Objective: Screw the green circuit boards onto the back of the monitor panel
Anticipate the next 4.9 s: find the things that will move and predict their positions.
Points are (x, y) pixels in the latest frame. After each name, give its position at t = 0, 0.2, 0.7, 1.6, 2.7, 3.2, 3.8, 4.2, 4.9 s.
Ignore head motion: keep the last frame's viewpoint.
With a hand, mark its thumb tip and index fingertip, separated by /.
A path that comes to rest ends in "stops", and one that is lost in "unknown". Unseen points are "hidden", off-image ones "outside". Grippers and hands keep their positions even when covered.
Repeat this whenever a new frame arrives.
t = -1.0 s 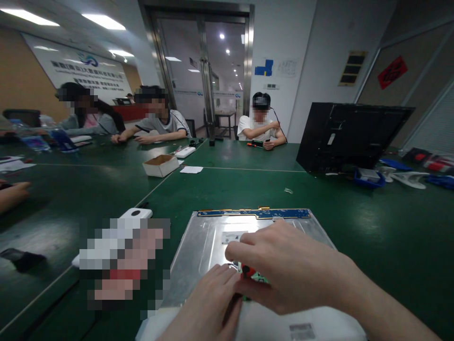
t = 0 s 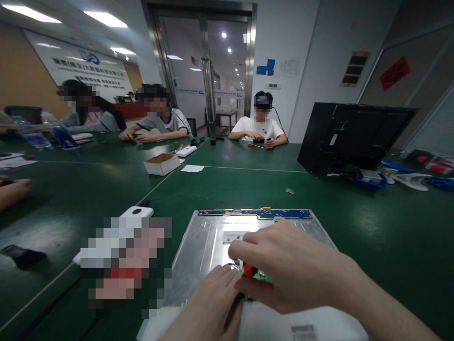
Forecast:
right hand: (243, 284)/(245, 275) (245, 281)/(245, 274) (243, 279)/(245, 273) (247, 281)/(244, 272) (246, 281)/(247, 276) (246, 282)/(246, 274) (249, 283)/(245, 277) (251, 280)/(247, 275) (251, 274)/(245, 270)

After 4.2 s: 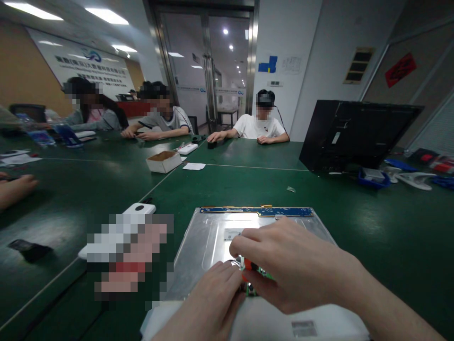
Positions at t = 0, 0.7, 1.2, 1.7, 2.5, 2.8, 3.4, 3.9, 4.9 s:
orange and black screwdriver: (249, 265) (252, 262) (257, 255) (285, 217) (303, 209) (308, 202) (308, 204) (308, 206) (313, 211)
left hand: (240, 294)/(249, 293) (240, 297)/(251, 291) (239, 299)/(250, 293) (238, 292)/(241, 282) (237, 233)/(238, 238) unknown
right hand: (252, 276)/(249, 271) (252, 269)/(246, 266) (258, 259)/(251, 255) (282, 217)/(281, 209) (302, 201)/(304, 205) (312, 197)/(312, 202) (311, 198)/(312, 203) (310, 200)/(312, 204) (313, 206)/(316, 189)

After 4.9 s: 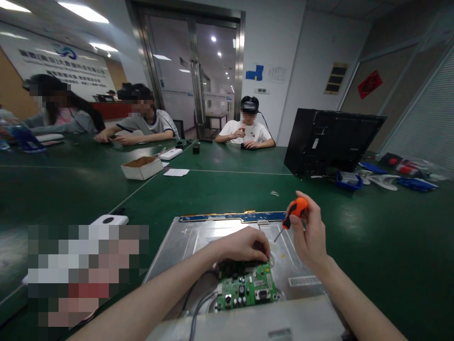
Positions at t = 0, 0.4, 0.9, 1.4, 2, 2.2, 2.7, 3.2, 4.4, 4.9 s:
orange and black screwdriver: (289, 217) (281, 229) (279, 229) (277, 231) stops
right hand: (290, 212)/(292, 194) (284, 226)/(285, 203) (281, 227)/(282, 205) (277, 228)/(280, 206) (275, 232)/(276, 208) stops

